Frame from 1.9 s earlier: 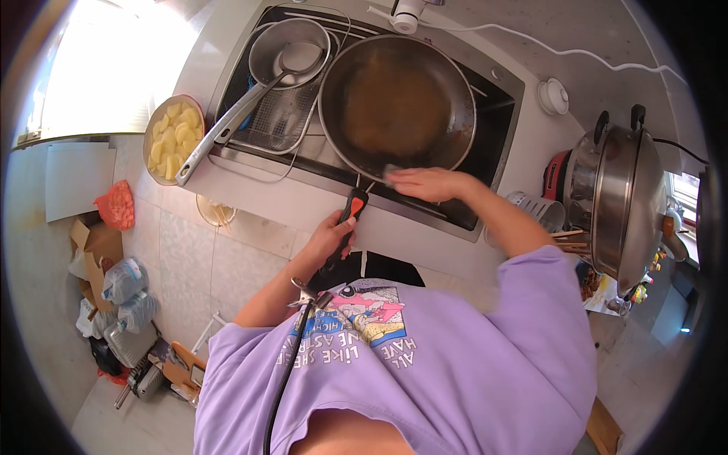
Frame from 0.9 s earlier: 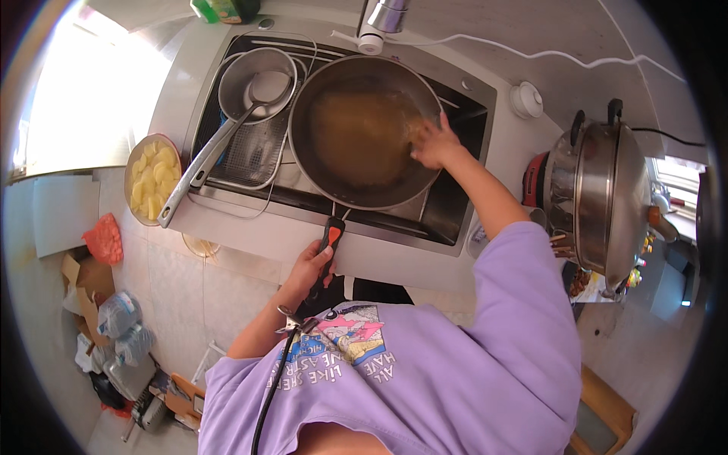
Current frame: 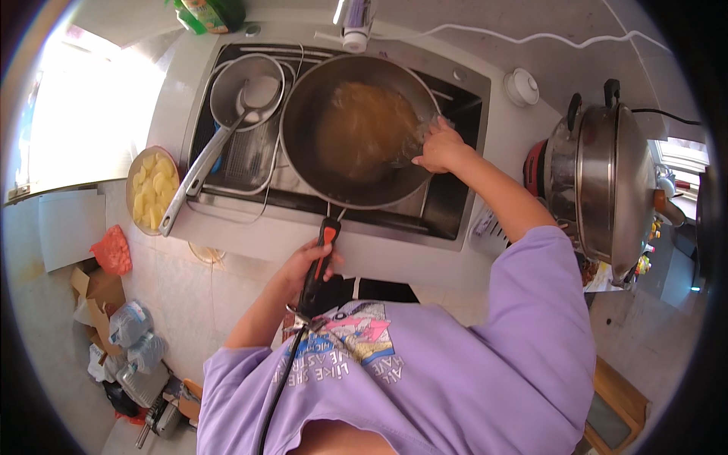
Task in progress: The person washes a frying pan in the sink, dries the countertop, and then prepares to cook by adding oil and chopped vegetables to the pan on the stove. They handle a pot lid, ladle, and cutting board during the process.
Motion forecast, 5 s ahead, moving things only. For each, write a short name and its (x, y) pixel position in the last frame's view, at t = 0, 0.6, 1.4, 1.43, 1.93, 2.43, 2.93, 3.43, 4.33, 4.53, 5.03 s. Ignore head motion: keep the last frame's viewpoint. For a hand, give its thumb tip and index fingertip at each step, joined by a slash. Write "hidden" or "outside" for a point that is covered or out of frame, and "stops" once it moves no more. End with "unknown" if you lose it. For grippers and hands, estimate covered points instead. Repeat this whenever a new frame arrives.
small gray dishcloth: (419, 139) (423, 161) (336, 130) (337, 125) (403, 100) (327, 183) (396, 167) (429, 160) (397, 110) (335, 73) (335, 43)
faucet lever: (328, 36) (328, 36) (328, 36) (328, 36) (328, 36) (328, 36) (328, 36) (328, 36) (328, 36) (328, 36) (358, 32)
left hand: (330, 245)/(334, 244) (332, 246)/(328, 246) (330, 253)/(329, 251) (331, 254)/(329, 251) (331, 252)/(328, 252) (325, 253)/(321, 251) (326, 258)/(318, 250) (312, 264)/(298, 250) (323, 262)/(324, 258) (326, 255)/(326, 250) (327, 252)/(331, 247)
right hand: (415, 162)/(428, 148) (432, 174)/(429, 174) (334, 149)/(325, 132) (334, 144)/(325, 127) (397, 133)/(396, 115) (336, 192)/(325, 179) (407, 157)/(397, 152) (427, 163)/(423, 155) (405, 106)/(404, 89) (344, 67)/(340, 43) (341, 38)/(338, 24)

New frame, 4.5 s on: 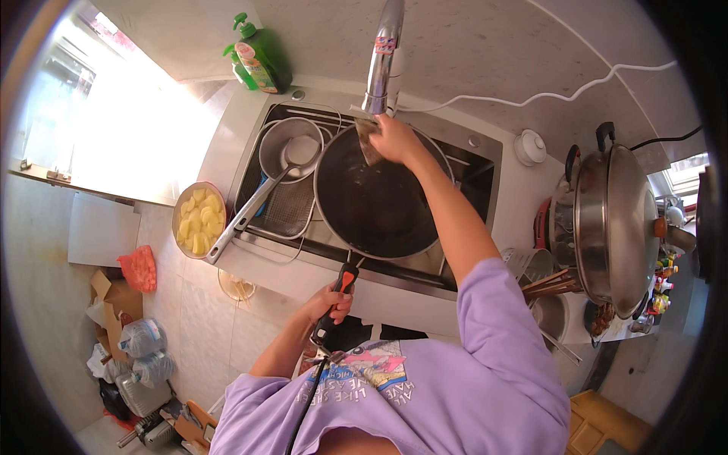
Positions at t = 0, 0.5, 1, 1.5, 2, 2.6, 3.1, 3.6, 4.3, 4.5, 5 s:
small gray dishcloth: (367, 141) (368, 115) (385, 201) (363, 186) (398, 173) (407, 186) (399, 196) (355, 235) (358, 226) (385, 166) (332, 213)
faucet lever: (359, 110) (386, 106) hidden hidden hidden hidden hidden hidden hidden hidden hidden
right hand: (374, 137)/(372, 115) (373, 110)/(371, 97) (389, 198)/(389, 182) (365, 210)/(362, 191) (376, 203)/(381, 183) (388, 210)/(400, 190) (388, 212)/(398, 191) (359, 248)/(348, 234) (367, 237)/(358, 220) (373, 192)/(371, 173) (332, 232)/(327, 212)

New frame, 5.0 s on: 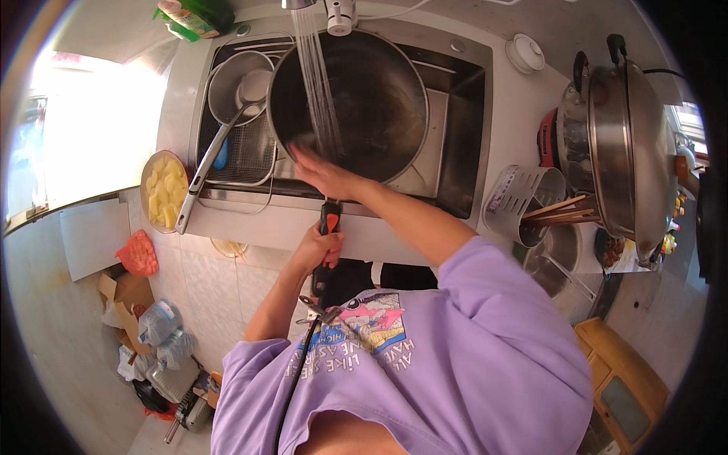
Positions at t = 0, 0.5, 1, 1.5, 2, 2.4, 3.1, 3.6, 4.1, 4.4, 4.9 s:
dark frying pan with black and red handle: (348, 110) (343, 110) (334, 119) (351, 124) (371, 138) (367, 140) (371, 141) (374, 139) (371, 137) (362, 128) (366, 141)
small gray dishcloth: (300, 146) (353, 160) (339, 179) (316, 105) (333, 85) (358, 171) (331, 75) (289, 105) (322, 144) (395, 123) (367, 95)
left hand: (343, 236)/(336, 233) (339, 240)/(331, 238) (321, 255)/(315, 250) (313, 249)/(309, 244) (314, 253)/(317, 251) (309, 248)/(317, 248) (309, 261)/(308, 258) (320, 252)/(321, 249) (318, 255)/(318, 251) (313, 254)/(310, 248) (315, 256)/(319, 253)
right hand: (302, 168)/(295, 146) (346, 180)/(349, 163) (342, 188)/(341, 177) (306, 121)/(305, 105) (334, 123)/(324, 100) (369, 196)/(355, 179) (342, 110)/(329, 86) (307, 134)/(283, 112) (342, 158)/(319, 141) (394, 155)/(378, 130) (365, 123)/(357, 108)

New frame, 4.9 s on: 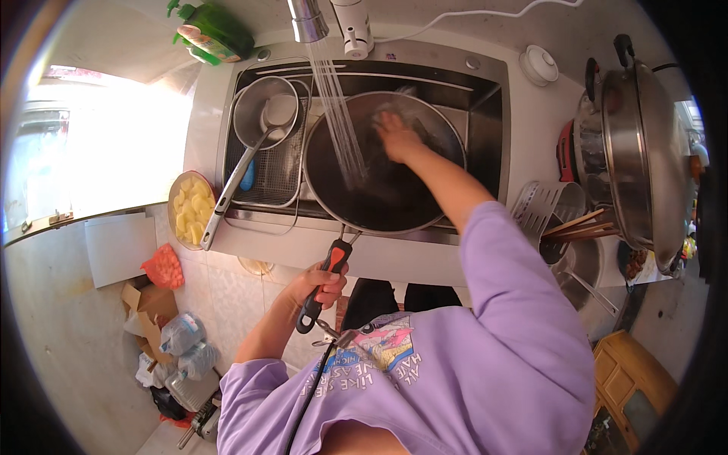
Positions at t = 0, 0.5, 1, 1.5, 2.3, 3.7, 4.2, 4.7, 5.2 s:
dark frying pan with black and red handle: (384, 163) (385, 161) (378, 160) (372, 165) (381, 133) (406, 149) (425, 163) (411, 146) hidden
small gray dishcloth: (386, 116) (379, 161) (353, 122) (326, 82) (273, 185) (273, 185) (273, 185) hidden hidden
faucet lever: hidden hidden (355, 45) (324, 52) (324, 52) hidden hidden hidden hidden
left hand: (337, 276)/(341, 273) (346, 275)/(352, 270) (349, 273)/(354, 270) (356, 270)/(358, 267) (340, 254)/(340, 240) (335, 276)/(321, 261) (337, 300)/(323, 287) (322, 280)/(310, 262) (428, 310)/(420, 287)
right hand: (386, 144)/(378, 130) (391, 156)/(380, 146) (352, 46)/(356, 38) (327, 89)/(325, 60) (472, 182)/(468, 173) (464, 221)/(469, 226) (461, 241)/(464, 242) (441, 292)/(448, 273) (513, 383)/(519, 374)

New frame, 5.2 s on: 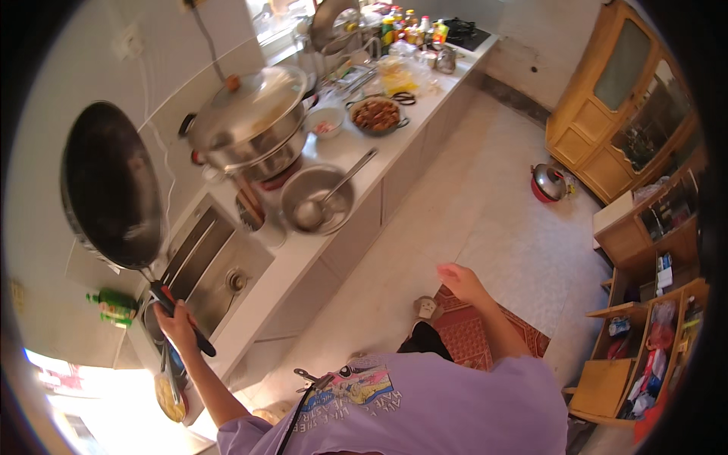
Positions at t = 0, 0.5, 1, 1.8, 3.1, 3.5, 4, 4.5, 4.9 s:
dark frying pan with black and red handle: (113, 185) outside (486, 38) (495, 37) (450, 21) stops
crumpled white paper towel: hidden hidden hidden (454, 55) (454, 55) (454, 55) (453, 56) (458, 61) (469, 50)
left hand: (180, 300)/(170, 296) (329, 87)/(327, 86) (481, 71)/(484, 75) (499, 49)/(500, 52) (477, 32)/(477, 33) (476, 33)/(472, 36) (454, 68)/(448, 62) (460, 76)/(454, 70) (471, 64)/(465, 58)
right hand: (441, 279)/(438, 269) (552, 239)/(551, 236) (540, 207)/(543, 205) (568, 162)/(568, 167) (518, 68)/(517, 70) (508, 65)/(505, 66) (511, 72)/(508, 73) stops

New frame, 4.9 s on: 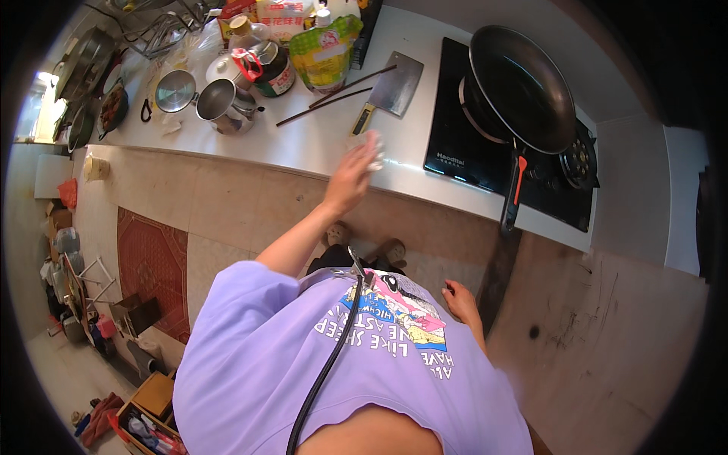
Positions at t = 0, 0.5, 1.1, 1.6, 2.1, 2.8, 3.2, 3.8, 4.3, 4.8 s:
crumpled white paper towel: (369, 151) (397, 180) (465, 152) (434, 104) (436, 106) (437, 57) (441, 48) (451, 37) (405, 28) (409, 77)
cleaver with yellow handle: (392, 89) (392, 89) (392, 89) (392, 89) (392, 89) (387, 85) (375, 93) (342, 125) (327, 133) (324, 132)
left hand: (366, 172)/(373, 152) (379, 193)/(389, 181) (407, 183)/(404, 169) (335, 207)/(340, 202) (326, 195)/(328, 186) (359, 133)/(355, 116) (339, 148)/(338, 136) (297, 196)/(293, 182) (285, 211)/(280, 196) (283, 211)/(278, 194)
right hand: (445, 290)/(448, 281) (459, 301)/(462, 293) (452, 165)/(462, 149) (424, 114)/(431, 96) (430, 121)/(432, 104) (431, 70)/(435, 61) (433, 64)/(434, 52) (443, 43)/(453, 38) (397, 37)/(398, 29) (397, 92)/(396, 81)

